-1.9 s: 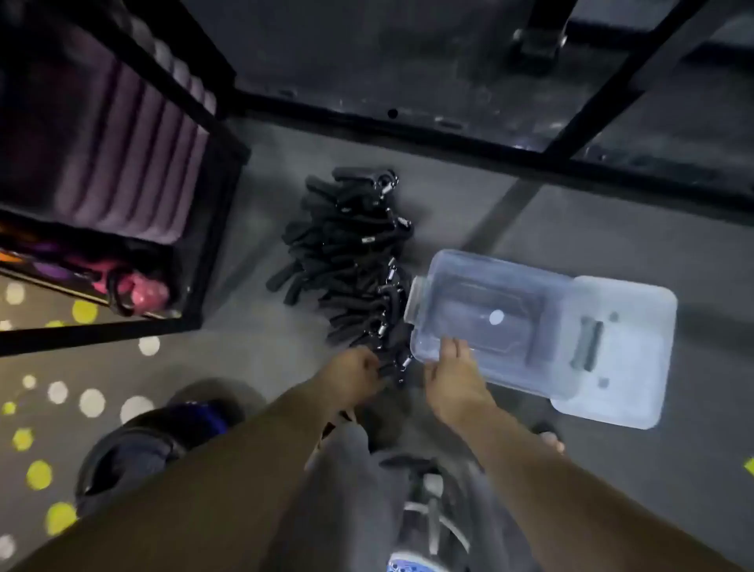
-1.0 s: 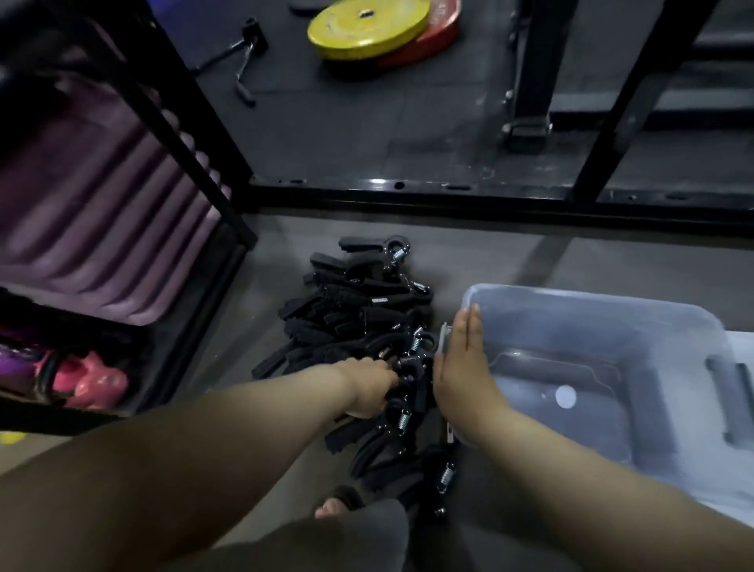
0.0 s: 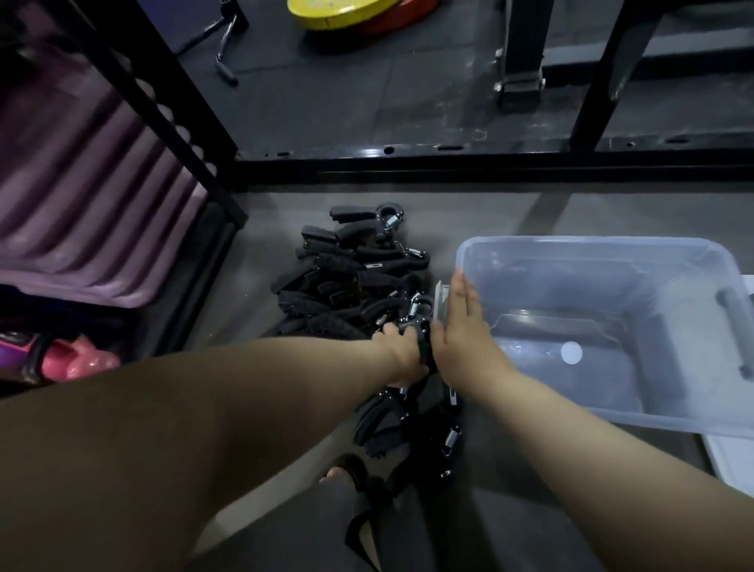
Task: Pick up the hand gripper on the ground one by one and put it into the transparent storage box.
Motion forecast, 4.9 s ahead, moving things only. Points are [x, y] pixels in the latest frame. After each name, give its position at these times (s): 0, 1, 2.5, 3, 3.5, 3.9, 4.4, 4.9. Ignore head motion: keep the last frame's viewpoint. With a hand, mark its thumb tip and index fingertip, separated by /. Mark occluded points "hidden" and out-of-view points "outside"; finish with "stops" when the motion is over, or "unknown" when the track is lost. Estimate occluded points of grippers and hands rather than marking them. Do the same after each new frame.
black hand gripper: [415, 330] [372, 290] [507, 324] [505, 324] [503, 329] [515, 321] stops
black hand gripper: hidden hidden hidden hidden hidden hidden [369, 321] [386, 313]
left hand: [427, 373]/[405, 333] [358, 227]/[348, 248] [473, 288]/[470, 247] [471, 287]/[472, 241] [470, 284]/[469, 242] [401, 296]/[391, 280] [374, 289]/[369, 278] [381, 321]/[360, 308]
right hand: [435, 318]/[459, 269] [438, 319]/[459, 269] [510, 335]/[519, 326] [510, 362]/[522, 328] [511, 317]/[522, 311] [440, 296]/[455, 263] [436, 303]/[453, 263] [432, 303]/[449, 263]

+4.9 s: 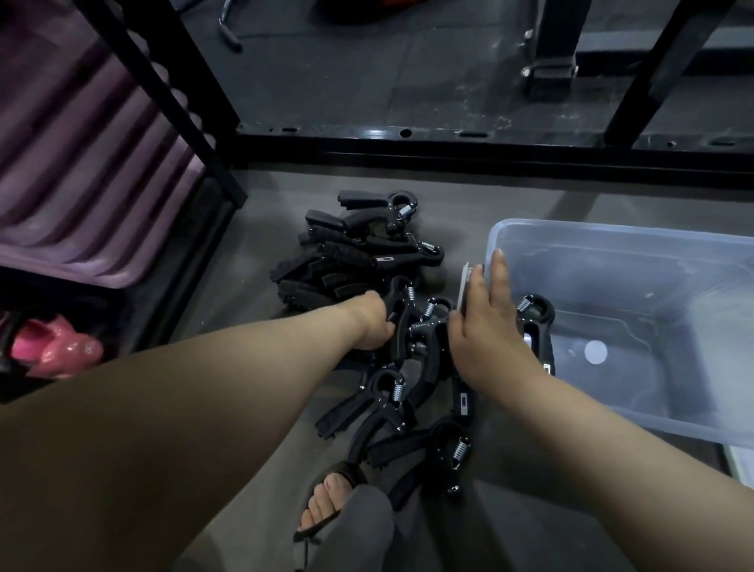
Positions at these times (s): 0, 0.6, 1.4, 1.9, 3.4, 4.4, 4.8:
black hand gripper: [398, 313] [415, 229] [632, 300] [720, 240] [598, 345] [597, 331] [597, 331]
left hand: [392, 321]/[369, 304] [389, 209]/[395, 238] [561, 374]/[588, 323] [563, 275]/[609, 241] [507, 308]/[521, 265] [392, 316]/[382, 280] [377, 274]/[373, 244]
right hand: [454, 306]/[476, 263] [481, 292]/[474, 259] [669, 292]/[607, 288] [740, 253]/[718, 259] [625, 359]/[608, 353] [454, 306]/[470, 259] [457, 293]/[473, 247]

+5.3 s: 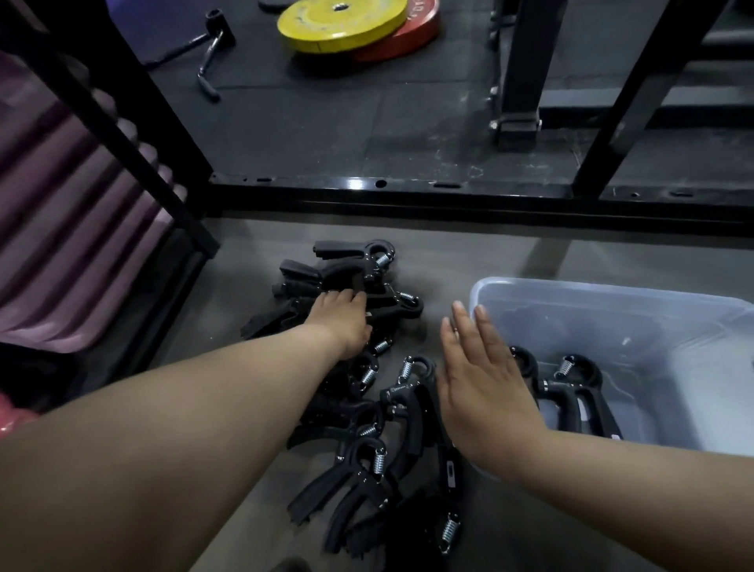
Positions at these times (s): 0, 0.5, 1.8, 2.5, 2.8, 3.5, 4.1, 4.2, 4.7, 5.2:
black hand gripper: [382, 308] [393, 318] [565, 306] [519, 388] [513, 382] [510, 387] [511, 380] [512, 380] [525, 382] [525, 382]
left hand: [370, 323]/[360, 291] [389, 332]/[373, 313] [569, 386]/[558, 365] [479, 357]/[487, 309] [480, 352]/[488, 312] [481, 352]/[489, 312] [480, 354]/[489, 315] [480, 354]/[489, 315] [467, 341]/[467, 296] [364, 305]/[358, 287]
right hand: [443, 359]/[449, 309] [440, 358]/[449, 310] [532, 326]/[518, 341] [531, 400]/[534, 426] [530, 393]/[529, 410] [528, 456]/[538, 408] [540, 432]/[547, 406] [539, 432]/[546, 408] [469, 332]/[466, 315] [441, 357]/[461, 301]

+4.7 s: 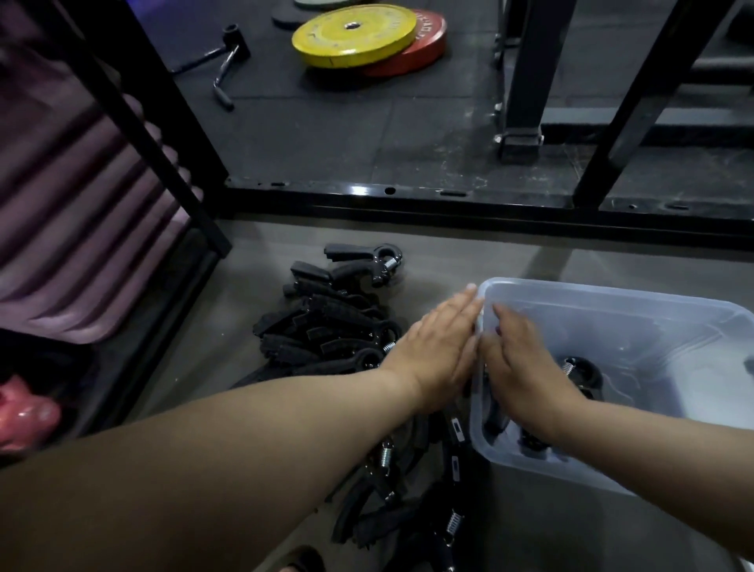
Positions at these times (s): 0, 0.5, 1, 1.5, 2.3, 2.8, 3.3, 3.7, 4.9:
black hand gripper: [348, 272] [348, 272] [369, 271] [380, 281] [377, 262] [416, 261] [539, 322] [590, 372] hidden
left hand: [475, 336]/[475, 295] [374, 303]/[368, 287] [367, 283]/[357, 272] [365, 294]/[360, 278] [370, 246]/[367, 277] [386, 269]/[405, 296] [533, 330]/[542, 387] [509, 364]/[512, 320] [506, 352]/[513, 306]
right hand: [478, 327]/[474, 312] [450, 350]/[469, 298] [448, 349]/[464, 298] [446, 348]/[460, 298] [444, 352]/[459, 301] [460, 350]/[466, 307] [544, 342]/[547, 350] [611, 387]/[622, 390] unknown

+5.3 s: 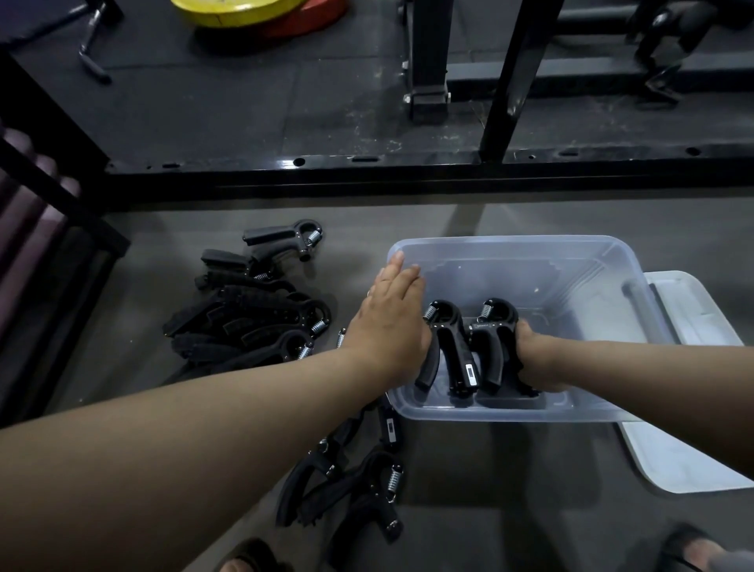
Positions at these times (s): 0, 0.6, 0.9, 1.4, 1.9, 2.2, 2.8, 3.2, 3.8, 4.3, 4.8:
black hand gripper: [284, 239] [284, 239] [284, 239] [284, 239] [295, 248] [292, 244] [294, 252] [315, 262] [438, 300] [475, 337] [439, 337]
left hand: [417, 312]/[419, 268] [390, 296]/[393, 256] [338, 287]/[332, 257] [270, 262]/[265, 256] [290, 267]/[276, 263] [281, 252]/[266, 251] [228, 227]/[244, 266] [248, 269]/[286, 292] [389, 306]/[405, 339] [397, 325]/[397, 275] [399, 329]/[400, 282]

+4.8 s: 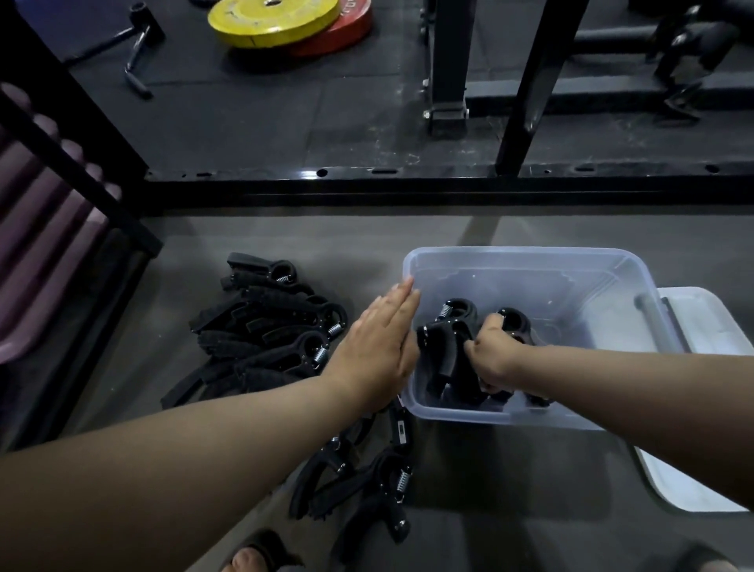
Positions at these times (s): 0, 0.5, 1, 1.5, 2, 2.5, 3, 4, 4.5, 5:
black hand gripper: [374, 366] [374, 366] [374, 366] [374, 366] [374, 366] [374, 366] [374, 366] [372, 366] [356, 342] [326, 269]
left hand: [413, 332]/[415, 287] [412, 333]/[416, 288] [413, 333]/[415, 289] [413, 333]/[415, 288] [412, 333]/[414, 287] [411, 330]/[406, 284] [333, 357]/[330, 321] [354, 372]/[343, 356] [347, 322]/[338, 319] [282, 253]/[287, 261]
right hand: [472, 337]/[484, 334] [474, 353]/[480, 339] [463, 368]/[486, 334] [472, 362]/[490, 325] [474, 367]/[485, 328] [441, 332]/[454, 301] [368, 318]/[378, 274] [377, 328]/[376, 284] [376, 328]/[374, 286] [380, 370]/[371, 328]

